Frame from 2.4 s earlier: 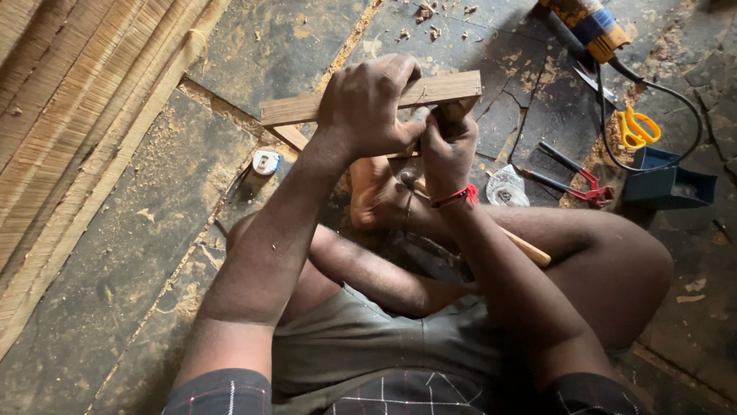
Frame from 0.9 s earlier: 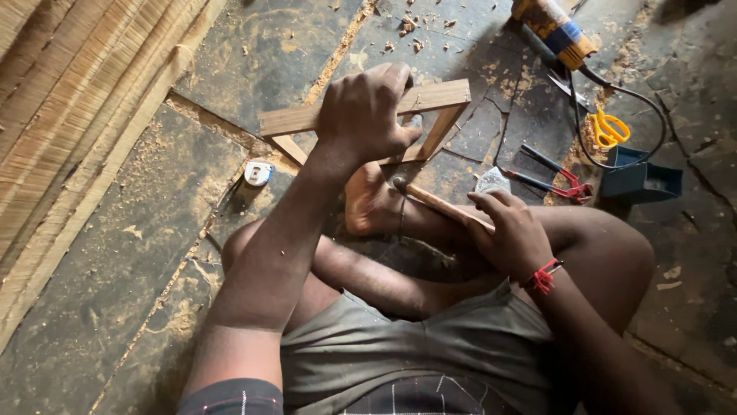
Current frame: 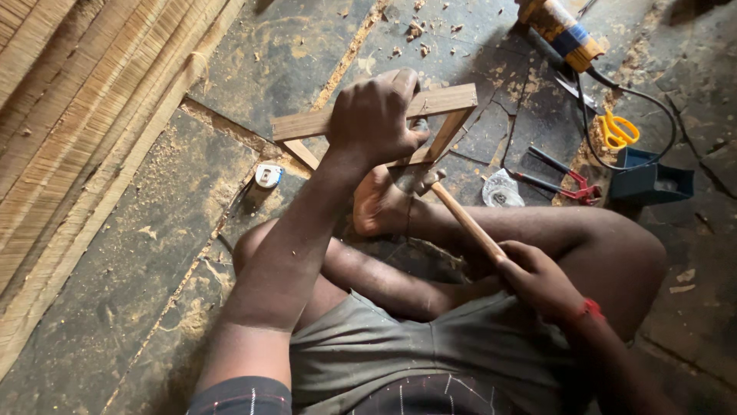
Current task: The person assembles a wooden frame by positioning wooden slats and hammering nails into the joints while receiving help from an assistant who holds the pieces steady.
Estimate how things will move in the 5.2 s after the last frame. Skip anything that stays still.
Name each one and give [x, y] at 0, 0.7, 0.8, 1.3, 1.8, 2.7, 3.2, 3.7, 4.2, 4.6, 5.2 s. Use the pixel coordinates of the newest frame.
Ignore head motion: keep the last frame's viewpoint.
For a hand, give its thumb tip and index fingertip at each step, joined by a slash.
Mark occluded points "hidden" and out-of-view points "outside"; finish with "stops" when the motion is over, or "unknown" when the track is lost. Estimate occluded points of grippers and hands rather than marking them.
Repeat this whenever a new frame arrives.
wooden slatted frame: [378, 129] [372, 131] [372, 132] [378, 130] [375, 132] [374, 131] [374, 130] [375, 129] [371, 132] [374, 129] [364, 123]
wooden-handled hammer: [466, 221] [504, 150] [503, 138] [494, 147] [496, 137] [519, 123] [535, 114] [490, 156] [503, 136] [508, 133] [487, 126]
left hand: [426, 134]/[406, 96] [426, 132]/[408, 94] [426, 131]/[408, 93] [429, 130]/[405, 102] [428, 126]/[406, 100] [427, 127]/[402, 94] [420, 119]/[401, 93] [418, 120]/[400, 104] [425, 123]/[401, 96] [421, 120]/[402, 97] [420, 119]/[396, 95]
right hand: [493, 261]/[487, 250] [577, 236]/[567, 196] [575, 232]/[562, 188] [564, 228]/[558, 182] [549, 225]/[548, 180] [556, 225]/[560, 185] [557, 225]/[565, 189] [564, 234]/[554, 199] [547, 231]/[541, 197] [547, 232]/[539, 198] [536, 231]/[530, 190]

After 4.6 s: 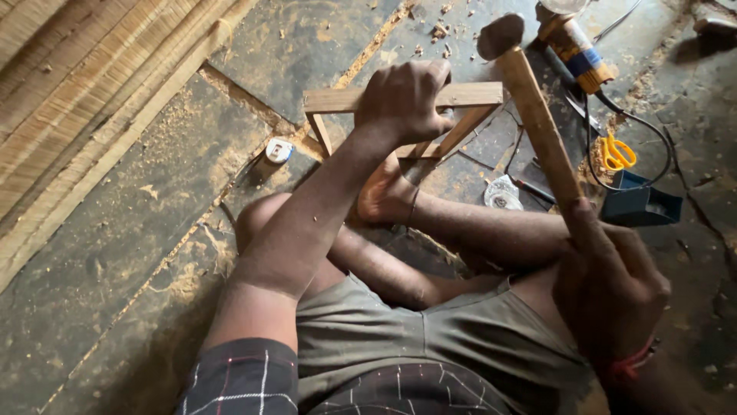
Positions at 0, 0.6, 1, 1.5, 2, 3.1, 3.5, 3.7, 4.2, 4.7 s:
wooden slatted frame: [401, 120] [391, 113] [391, 111] [395, 113] [388, 105] stops
wooden-handled hammer: [541, 129] [521, 121] [512, 160] [490, 209] [486, 238] [479, 226] [474, 223] [472, 225] [483, 210] [563, 175]
left hand: [447, 116]/[431, 92] [445, 115]/[425, 89] [432, 104]/[422, 81] [441, 110]/[444, 53] [506, 197]/[520, 168] [510, 198]/[507, 199] [509, 195]/[521, 194] [511, 192]/[525, 195] [441, 88]/[445, 81] [432, 54]/[430, 48]
right hand: [568, 227]/[565, 193] [556, 226]/[556, 185] [540, 255]/[551, 217] [493, 252]/[493, 235] [479, 255]/[480, 233] [474, 259]/[477, 230] [471, 258]/[474, 231] [470, 258]/[473, 232] [491, 260]/[489, 231] [532, 258]/[548, 225]

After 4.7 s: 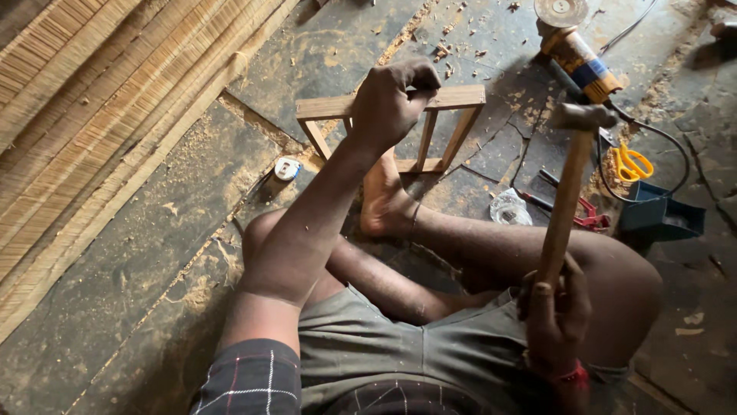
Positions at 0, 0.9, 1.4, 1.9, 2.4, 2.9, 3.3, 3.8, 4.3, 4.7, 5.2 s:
wooden-handled hammer: [567, 198] [517, 116] [506, 132] [519, 107] [512, 120] [519, 119] [541, 99] [538, 106] [499, 148] [485, 146] [532, 111]
left hand: [436, 89]/[434, 85] [437, 93]/[425, 60] [437, 94]/[428, 59] [415, 89]/[419, 24] [443, 96]/[433, 79] [444, 95]/[425, 68] [439, 94]/[421, 61] [424, 87]/[424, 46] [429, 83]/[427, 38] [419, 83]/[421, 33] [421, 80]/[423, 37]
right hand: [539, 280]/[555, 247] [553, 214]/[554, 160] [548, 218]/[549, 164] [558, 205]/[558, 156] [562, 218]/[565, 167] [564, 221]/[566, 169] [572, 218]/[582, 172] [554, 213]/[561, 172] [547, 221]/[551, 177] [528, 223]/[526, 176] [554, 224]/[562, 177]

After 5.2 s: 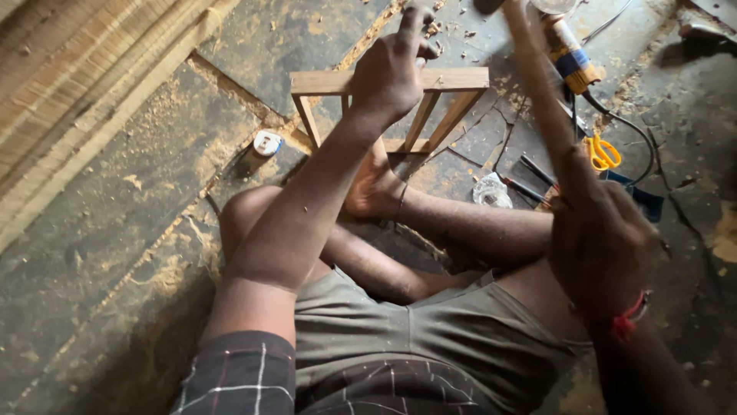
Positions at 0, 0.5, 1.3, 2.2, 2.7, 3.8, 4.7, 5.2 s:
wooden slatted frame: [386, 108] [378, 104] [388, 109] [386, 119] [389, 106] [383, 98] outside [430, 15]
wooden-handled hammer: [541, 86] [531, 85] [505, 111] [490, 136] [527, 180] [478, 199] [508, 157] [508, 157]
left hand: [417, 54]/[424, 6] [410, 52]/outside [409, 52]/outside [411, 42]/outside [452, 97]/[439, 59] [410, 70]/[408, 42] [272, 18]/[281, 3] [325, 64]/[328, 66]
right hand: [555, 201]/[568, 153] [543, 188]/[549, 148] [527, 180]/[536, 135] [518, 227]/[528, 191] [528, 234]/[534, 209] [485, 229]/[491, 209] [539, 62]/[543, 58] [531, 45]/[548, 34]

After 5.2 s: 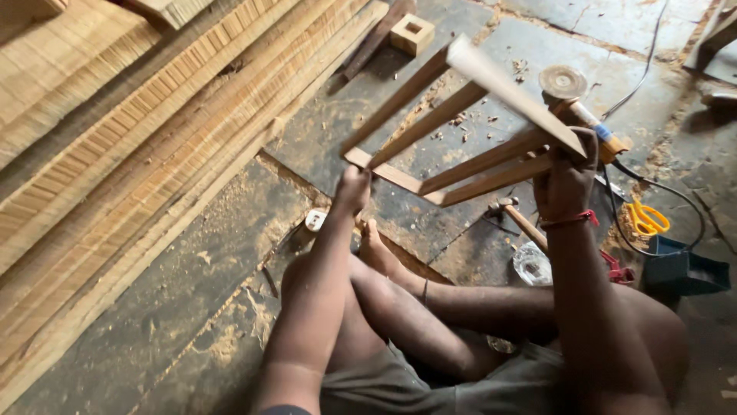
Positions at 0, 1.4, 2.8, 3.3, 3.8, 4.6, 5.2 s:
wooden slatted frame: [455, 127] [428, 171] [432, 170] [429, 168] [431, 183] [435, 184] [428, 174]
left hand: [367, 165]/[369, 166] [401, 178]/[391, 165] [394, 174]/[389, 161] [394, 170]/[389, 161] [394, 166]/[386, 156] [402, 174]/[392, 160] [376, 188]/[344, 174]
right hand: [547, 147]/[560, 139] [503, 250]/[506, 252] [510, 251]/[512, 253] [510, 247]/[510, 247] [518, 252]/[515, 247] [523, 264]/[525, 260] [507, 239]/[511, 235]

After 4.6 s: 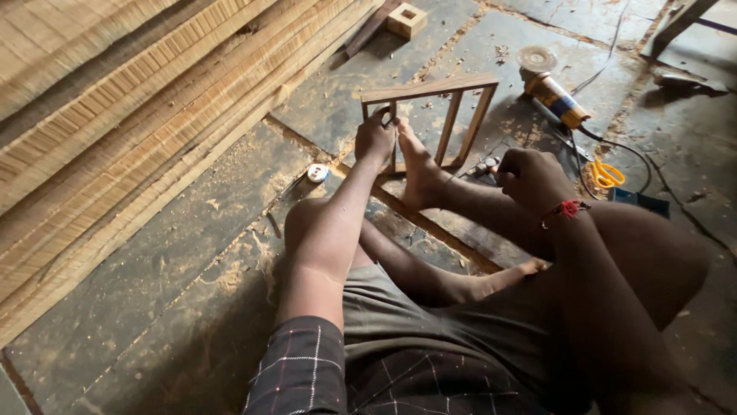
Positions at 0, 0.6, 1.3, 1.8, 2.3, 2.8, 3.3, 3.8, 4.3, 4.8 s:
wooden slatted frame: [426, 124] [420, 112] [427, 122] [424, 121] [429, 118] [429, 102] stops
small metal nail: hidden hidden hidden hidden hidden hidden [441, 165] [440, 160] [395, 81] [395, 86]
left hand: [397, 119]/[388, 108] [375, 128]/[347, 112] [372, 137]/[369, 134] [371, 137]/[368, 133] [374, 137]/[371, 131] [375, 134]/[359, 116] [434, 165]/[438, 158] [434, 162]/[437, 148] [395, 81]/[393, 78] [395, 85]/[394, 82]
right hand: [501, 174]/[503, 173] [489, 174]/[492, 172] [487, 173]/[490, 172] [490, 175]/[490, 173] [483, 180]/[481, 177] [465, 174]/[463, 172] [442, 173]/[444, 173] [447, 167]/[446, 162] [513, 200]/[522, 199] [517, 192]/[521, 192]

